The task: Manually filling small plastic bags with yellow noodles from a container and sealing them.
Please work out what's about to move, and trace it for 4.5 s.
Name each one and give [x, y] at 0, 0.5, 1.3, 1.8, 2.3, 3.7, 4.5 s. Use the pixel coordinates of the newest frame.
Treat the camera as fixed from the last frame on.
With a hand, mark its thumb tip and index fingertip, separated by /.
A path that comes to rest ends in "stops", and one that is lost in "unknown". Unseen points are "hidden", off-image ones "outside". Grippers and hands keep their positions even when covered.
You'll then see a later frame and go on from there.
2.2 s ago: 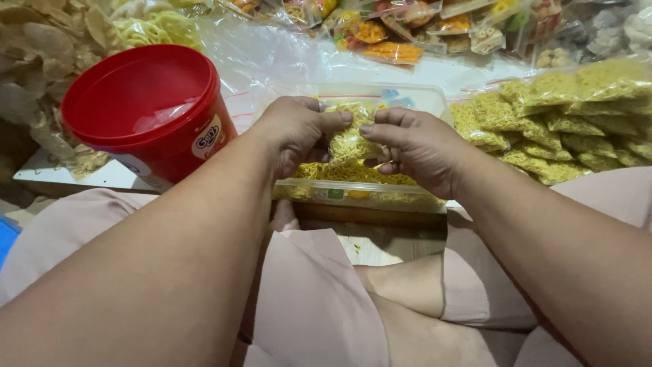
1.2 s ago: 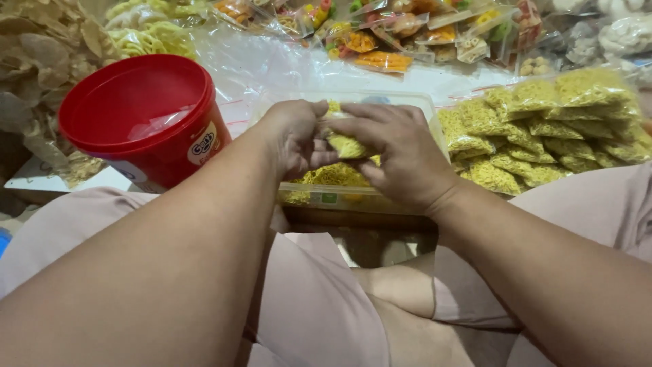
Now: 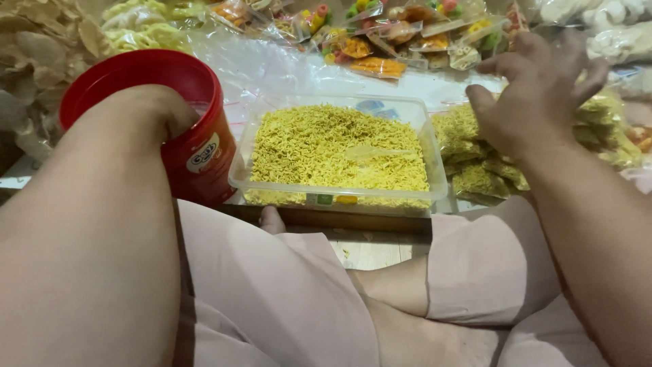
small clear zip bag: hidden [158, 38] [356, 145] [361, 151] [358, 154] [324, 165] [335, 139]
clear plastic spoon: [367, 154] [367, 154] hidden hidden hidden [358, 164] hidden
left hand: [149, 67]/[120, 54] [110, 47]/[112, 21] [354, 125]/[347, 114] [340, 140]/[325, 108] [354, 139]/[347, 142] [316, 184]/[320, 172] [340, 160]/[334, 128]
right hand: [468, 90]/[477, 80] [428, 106]/[430, 98] [370, 143]/[365, 134] [379, 142]/[376, 137] [368, 138]/[372, 126] [378, 167]/[371, 170] [362, 136]/[357, 138]

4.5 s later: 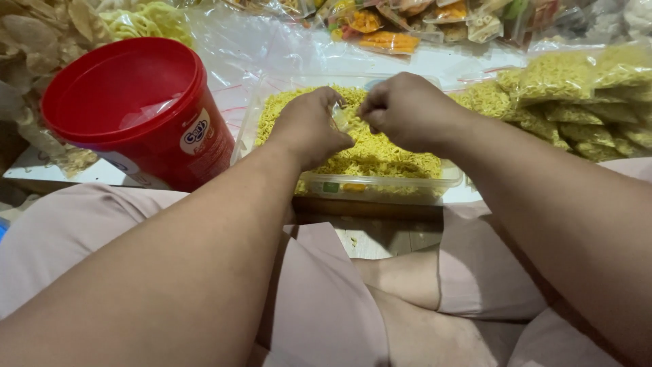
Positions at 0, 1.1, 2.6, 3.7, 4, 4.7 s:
small clear zip bag: [340, 120] [323, 136] [327, 152] [343, 123] [332, 113] [316, 125]
clear plastic spoon: hidden [383, 149] [364, 147] hidden hidden [369, 157]
left hand: [346, 143]/[339, 108] [313, 153]/[323, 133] [313, 167]/[314, 157] [350, 143]/[349, 115] [336, 129]/[334, 97] [296, 139]/[309, 116]
right hand: [370, 116]/[365, 119] [397, 154]/[388, 158] [382, 159]/[372, 155] [370, 120]/[356, 120] [368, 93]/[349, 94] [395, 154]/[382, 158]

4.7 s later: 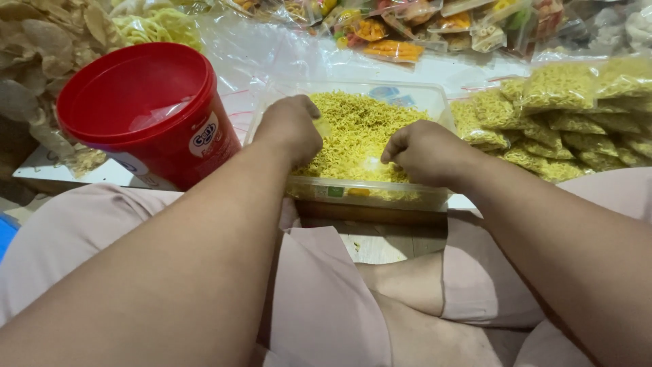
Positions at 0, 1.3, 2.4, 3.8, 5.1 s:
small clear zip bag: [322, 131] [349, 138] [374, 124] [365, 135] [369, 143]
clear plastic spoon: [374, 163] [384, 153] hidden hidden hidden
left hand: [302, 144]/[315, 121] [348, 136]/[352, 84] [363, 101]/[355, 91] [353, 120]/[356, 118] [364, 120]/[362, 122]
right hand: [399, 161]/[387, 164] [392, 107]/[375, 88] [394, 96]/[395, 96] [391, 118]/[389, 115] [378, 116]/[378, 119]

